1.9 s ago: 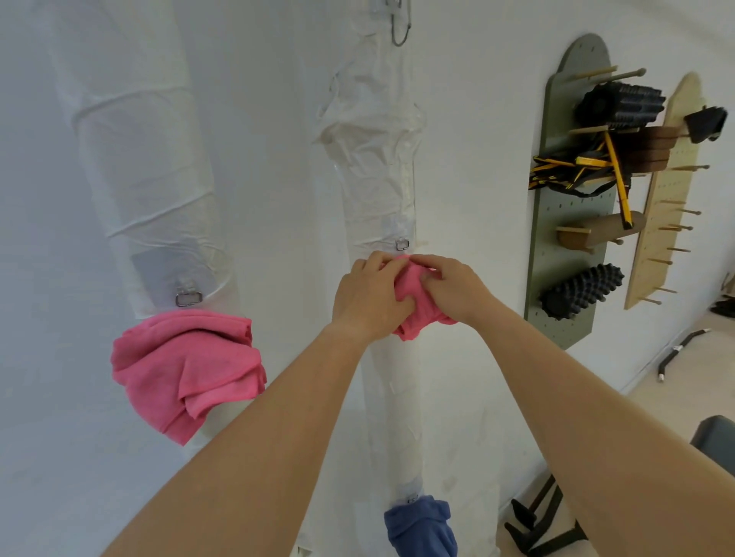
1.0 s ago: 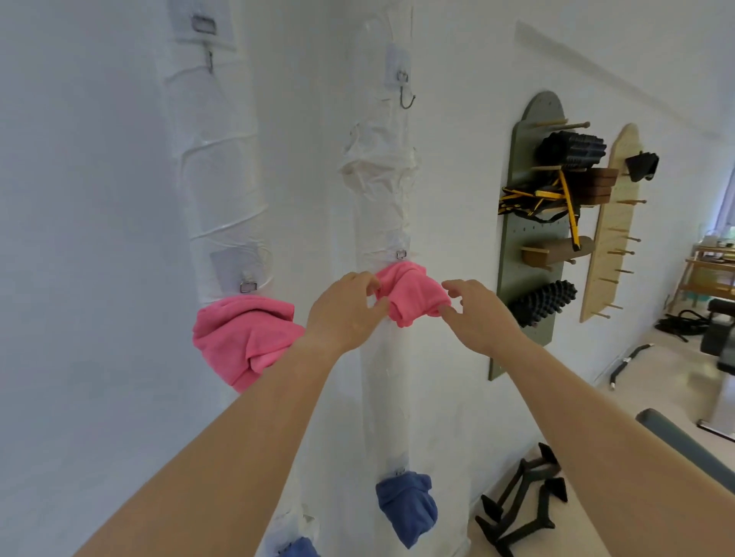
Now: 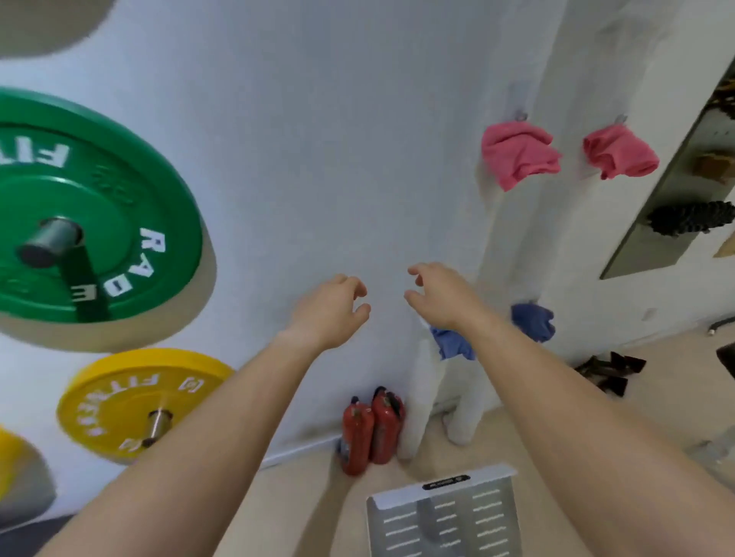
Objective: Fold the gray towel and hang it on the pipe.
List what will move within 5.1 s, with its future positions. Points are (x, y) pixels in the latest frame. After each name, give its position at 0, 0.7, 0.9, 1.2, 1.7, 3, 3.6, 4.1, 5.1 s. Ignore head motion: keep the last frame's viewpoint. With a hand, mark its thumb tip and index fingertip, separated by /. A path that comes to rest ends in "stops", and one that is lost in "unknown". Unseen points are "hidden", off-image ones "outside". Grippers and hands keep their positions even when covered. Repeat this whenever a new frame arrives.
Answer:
gray towel: hidden outside outside outside outside outside outside outside (170, 546)
left hand: (368, 302)/(363, 289) outside outside outside outside outside unknown
right hand: (405, 290)/(411, 268) outside outside outside outside outside outside outside (105, 504)/(103, 511)

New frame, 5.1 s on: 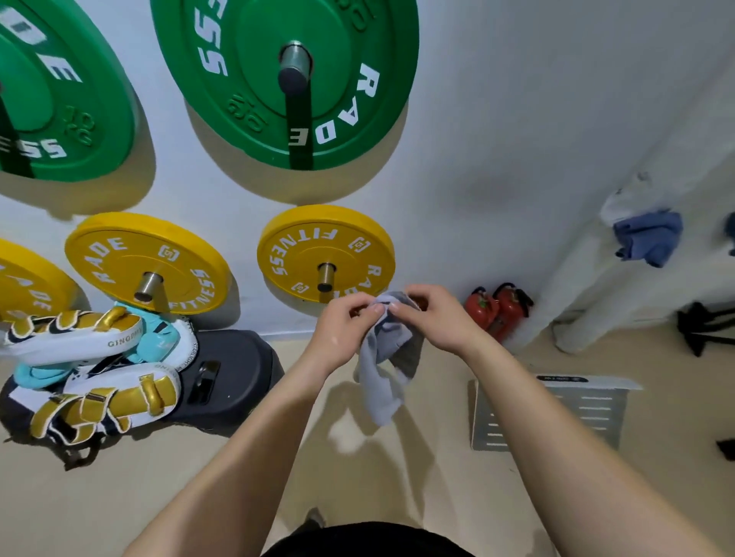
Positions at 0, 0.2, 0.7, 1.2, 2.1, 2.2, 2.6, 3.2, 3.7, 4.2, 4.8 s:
gray towel: (387, 354) (378, 360) (380, 313) (366, 365) (394, 330) (394, 344) (366, 387) (375, 383) (368, 399) (384, 368) (392, 352)
left hand: (380, 306)/(384, 315) (374, 310)/(374, 321) (319, 312)/(319, 312) (352, 318)/(348, 318) (293, 322)/(300, 322) (314, 317)/(321, 318) (367, 329)/(369, 329) (362, 349)/(362, 347) (356, 339)/(360, 349) (345, 353)/(352, 352) (282, 375)/(295, 370)
right hand: (389, 304)/(391, 307) (386, 285)/(392, 304) (444, 228)/(445, 237) (357, 307)/(360, 312) (461, 280)/(464, 274) (454, 293)/(463, 288) (386, 338)/(390, 338) (375, 351)/(374, 346) (369, 351)/(369, 347) (382, 311)/(377, 311) (434, 298)/(431, 299)

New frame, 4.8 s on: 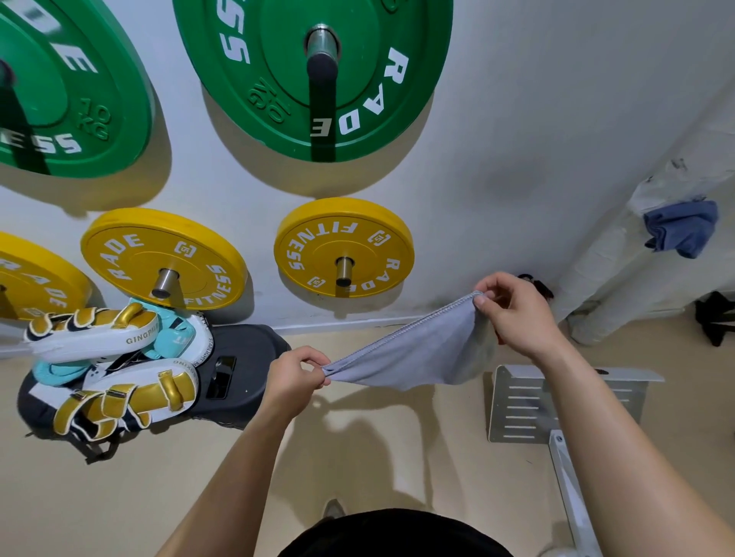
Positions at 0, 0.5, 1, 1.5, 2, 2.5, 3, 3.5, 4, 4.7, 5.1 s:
gray towel: (419, 349) (415, 348) (398, 336) (403, 356) (397, 391) (385, 371) (389, 385) (386, 386) (386, 394) (388, 395) (377, 385)
left hand: (316, 376)/(329, 371) (326, 350)/(328, 350) (314, 296)/(311, 293) (354, 313)/(350, 321) (399, 363)/(398, 363) (380, 381)/(401, 357) (345, 372)/(339, 381) (365, 401)/(354, 405) (320, 374)/(319, 382) (327, 386)/(342, 378) (328, 367)/(343, 360)
right hand: (476, 296)/(474, 298) (490, 295)/(489, 297) (496, 309)/(496, 314) (470, 323)/(469, 324) (407, 366)/(408, 367) (391, 371)/(398, 363) (398, 360)/(394, 356) (397, 359)/(392, 356) (411, 364)/(410, 364) (405, 369)/(403, 367) (412, 361)/(410, 359)

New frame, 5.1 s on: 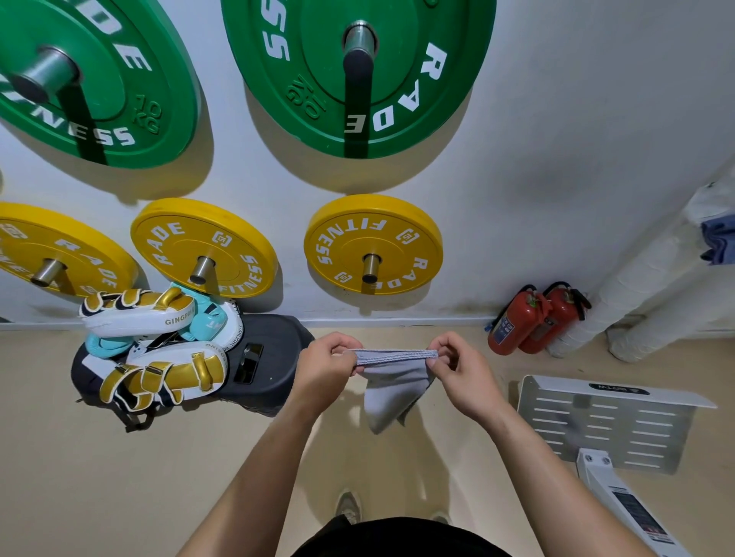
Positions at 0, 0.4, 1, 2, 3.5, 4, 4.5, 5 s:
gray towel: (394, 382) (393, 369) (395, 329) (418, 287) (398, 342) (451, 365) (626, 370) outside
left hand: (347, 360)/(362, 355) (381, 344)/(372, 343) (394, 333)/(384, 309) (322, 272)/(330, 282) (386, 318)/(388, 329) (446, 330)/(444, 338) (607, 303)/(596, 315) outside
right hand: (431, 361)/(430, 359) (445, 346)/(433, 329) (390, 273)/(388, 273) (517, 237)/(510, 241) (387, 350)/(386, 322) (457, 387)/(473, 388) (666, 361)/(670, 360) outside

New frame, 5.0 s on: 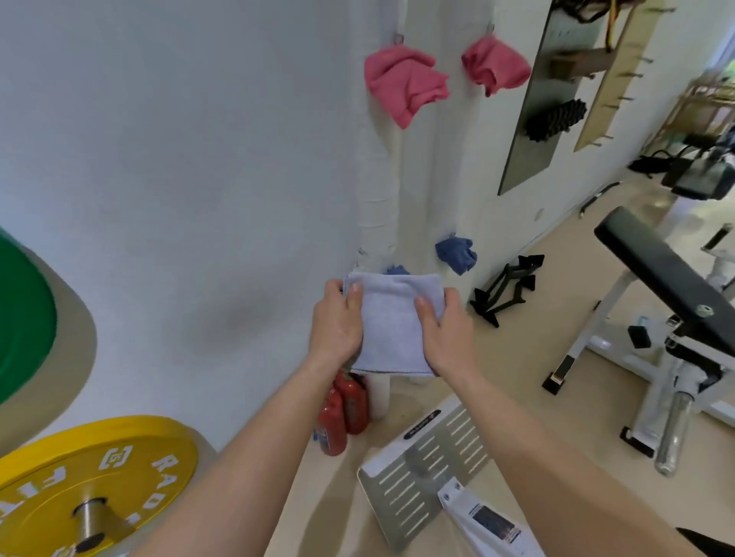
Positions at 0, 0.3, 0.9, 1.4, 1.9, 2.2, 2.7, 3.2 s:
gray towel: (393, 323) (401, 206) outside outside outside outside outside outside
left hand: (352, 282)/(350, 297) (366, 165)/(365, 178) outside outside outside outside outside outside
right hand: (423, 295)/(430, 303) (430, 175)/(441, 191) outside outside outside outside outside outside

